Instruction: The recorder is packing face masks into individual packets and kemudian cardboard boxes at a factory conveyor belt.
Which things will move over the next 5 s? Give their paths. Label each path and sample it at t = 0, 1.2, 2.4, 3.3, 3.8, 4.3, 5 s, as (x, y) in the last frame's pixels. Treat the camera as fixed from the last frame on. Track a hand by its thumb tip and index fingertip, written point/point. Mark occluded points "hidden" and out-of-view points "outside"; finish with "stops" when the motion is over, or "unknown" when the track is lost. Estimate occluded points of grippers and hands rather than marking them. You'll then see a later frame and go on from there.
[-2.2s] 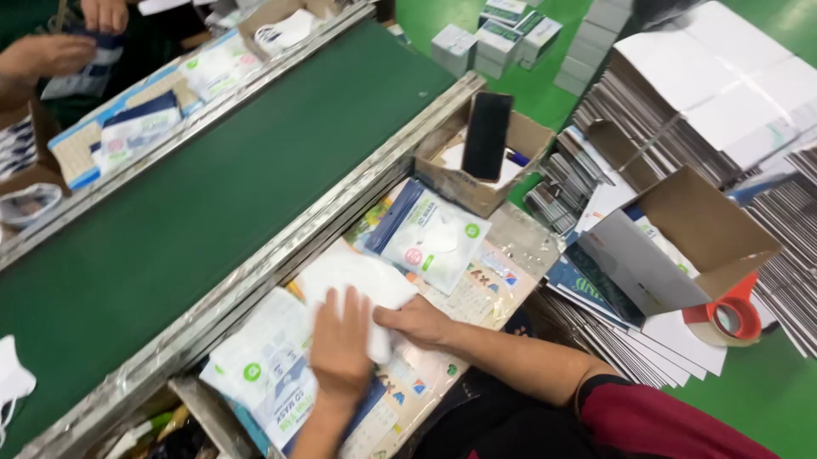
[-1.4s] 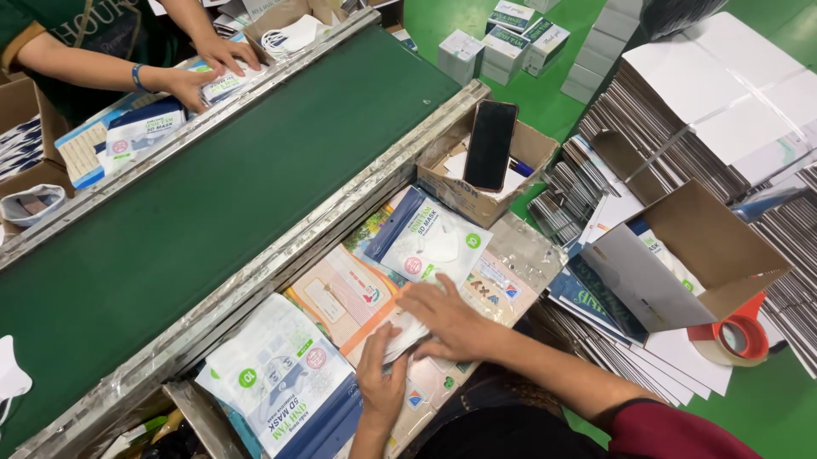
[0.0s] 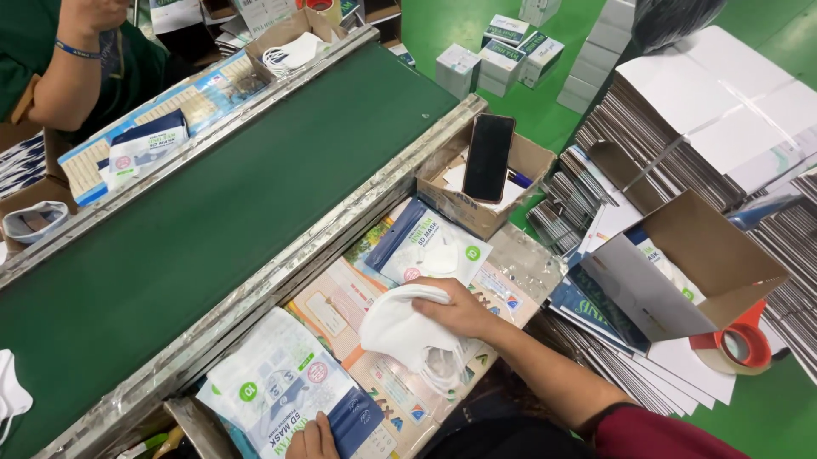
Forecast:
stack of white face masks: (408, 334) (439, 379) hidden hidden hidden hidden hidden
stack of white face masks: hidden hidden (96, 314) (96, 314) (96, 314) (96, 314) (28, 330)
white and blue mask packet: (291, 389) (365, 320) (375, 368) (398, 359) (393, 387) (398, 402) (420, 249)
left hand: (316, 425)/(318, 416) (395, 355)/(392, 350) (399, 387)/(373, 364) (369, 396)/(363, 385) (362, 410)/(362, 397) (360, 414)/(359, 398) (85, 336)/(52, 319)
right hand: (413, 307)/(400, 295) (408, 344)/(394, 318) (406, 372)/(394, 351) (435, 355)/(435, 326) (458, 346)/(455, 349) (439, 372)/(425, 357) (438, 317)/(423, 293)

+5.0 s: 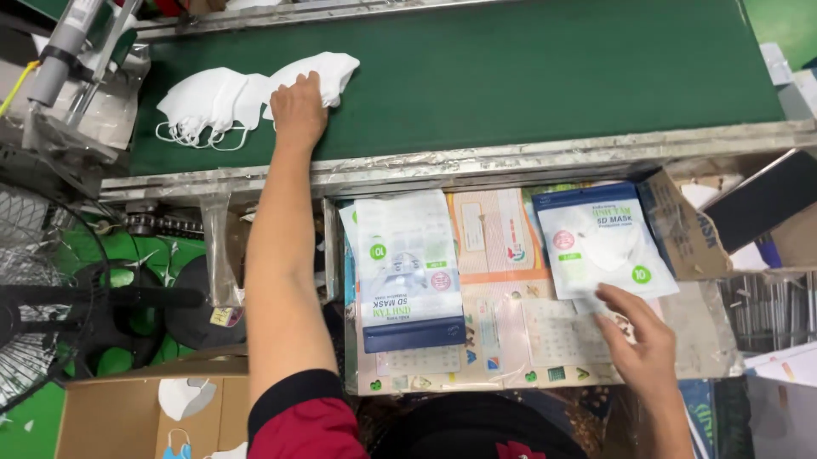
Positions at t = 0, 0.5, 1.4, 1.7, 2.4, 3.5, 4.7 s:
stack of white face masks: (313, 82) (639, 263) (634, 346) (653, 373) (714, 318) (701, 369) hidden
white and blue mask packet: (408, 270) (408, 270) (408, 270) (408, 270) (419, 256) (569, 263) (513, 304)
left hand: (323, 112)/(314, 83) (548, 309)/(551, 266) (528, 326)/(518, 288) (524, 344)/(535, 333) (408, 296)/(412, 291) (527, 297)/(529, 294) (541, 321)/(536, 291)
right hand: (600, 319)/(605, 288) (559, 288)/(570, 255) (558, 329)/(556, 316) (546, 357)/(553, 286) (644, 294)/(644, 272) (566, 304)/(571, 282) (552, 344)/(551, 304)

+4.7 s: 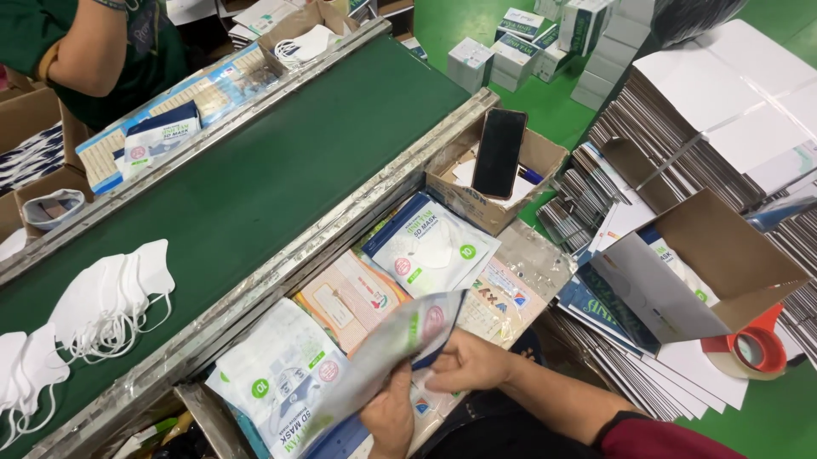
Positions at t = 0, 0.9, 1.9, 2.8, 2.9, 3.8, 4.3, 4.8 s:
stack of white face masks: (112, 298) (112, 298) (112, 298) (23, 320) (38, 318) (401, 298) (400, 318) (384, 326)
white and blue mask packet: (377, 363) (408, 355) (431, 259) (437, 243) stops
left hand: (407, 358)/(387, 337) (374, 384)/(367, 376) (374, 364)/(347, 342) (104, 325)/(56, 304) (92, 326)/(77, 311) (410, 350)/(404, 325) (400, 355)/(389, 332) (398, 355)/(372, 328)
right hand: (422, 371)/(397, 342) (444, 322)/(442, 314) (450, 254)/(450, 211) (430, 282)/(417, 271) (417, 298)/(402, 288) (426, 314)/(411, 304) (423, 340)/(415, 289) (415, 338)/(402, 319)

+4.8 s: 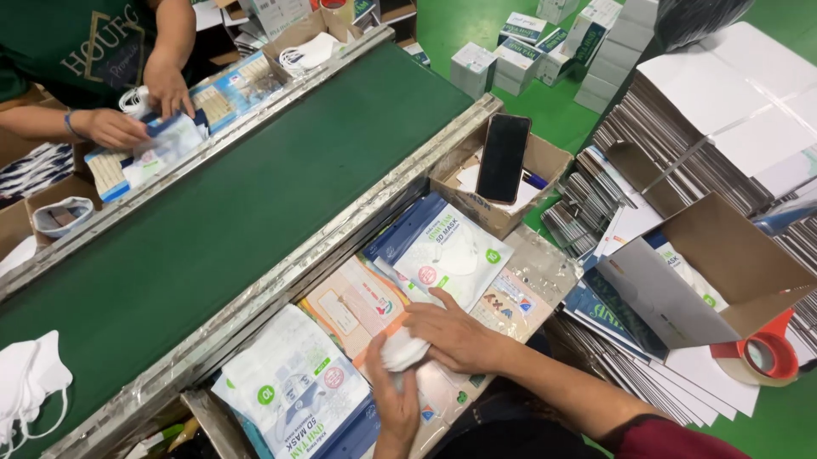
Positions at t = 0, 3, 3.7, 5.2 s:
stack of white face masks: (405, 348) (425, 392) hidden hidden
white and blue mask packet: (294, 386) (334, 369) (346, 365) (407, 400)
left hand: (407, 368)/(382, 341) (391, 392)/(364, 373) (404, 377)/(404, 378) (382, 418)/(380, 416)
right hand: (425, 351)/(412, 333) (400, 373)/(388, 364) (395, 377)/(371, 360) (426, 386)/(430, 380)

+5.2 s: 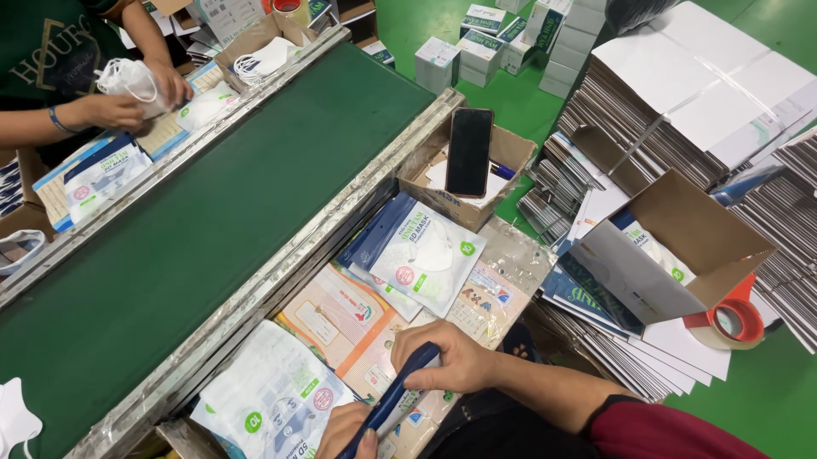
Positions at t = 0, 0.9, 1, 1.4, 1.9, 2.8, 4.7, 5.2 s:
stack of white face masks: hidden outside outside outside outside (82, 325) (457, 394) (402, 368)
white and blue mask packet: (393, 402) (424, 255) (436, 263) stops
white and blue mask packet: (271, 395) (271, 395) (271, 395) (271, 395) (271, 395) (271, 395) (293, 402) (313, 388)
left hand: (369, 423)/(367, 421) (343, 410)/(317, 393) (384, 406)/(370, 389) (496, 439)/(497, 434) (474, 413)/(472, 406) (95, 347)/(83, 327) (352, 446)/(344, 439) unknown
right hand: (407, 389)/(411, 382) (444, 267)/(431, 229) (429, 286)/(414, 254) (382, 370)/(364, 355) (370, 382)/(359, 379) (360, 364)/(348, 353) (429, 366)/(402, 361) (402, 346)/(387, 333)

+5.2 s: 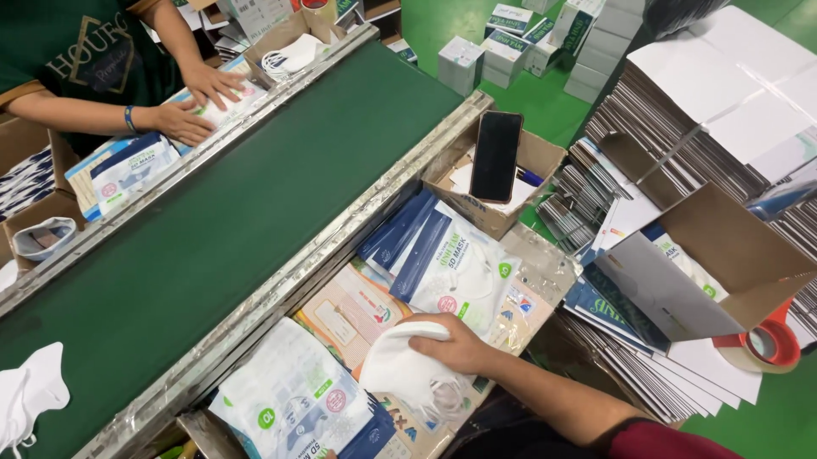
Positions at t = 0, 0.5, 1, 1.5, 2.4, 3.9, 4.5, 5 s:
stack of white face masks: (411, 367) (395, 412) (430, 392) (392, 413) hidden hidden hidden hidden
white and blue mask packet: (322, 382) (344, 367) (368, 352) (326, 391) (383, 401) (435, 299) (457, 308) (473, 287)
right hand: (412, 345)/(397, 331) (381, 387)/(372, 379) (401, 368)/(393, 350) (399, 397)/(380, 380) (418, 395)/(415, 394) (455, 292)/(442, 262) (460, 316)/(448, 263) (482, 316)/(472, 285)

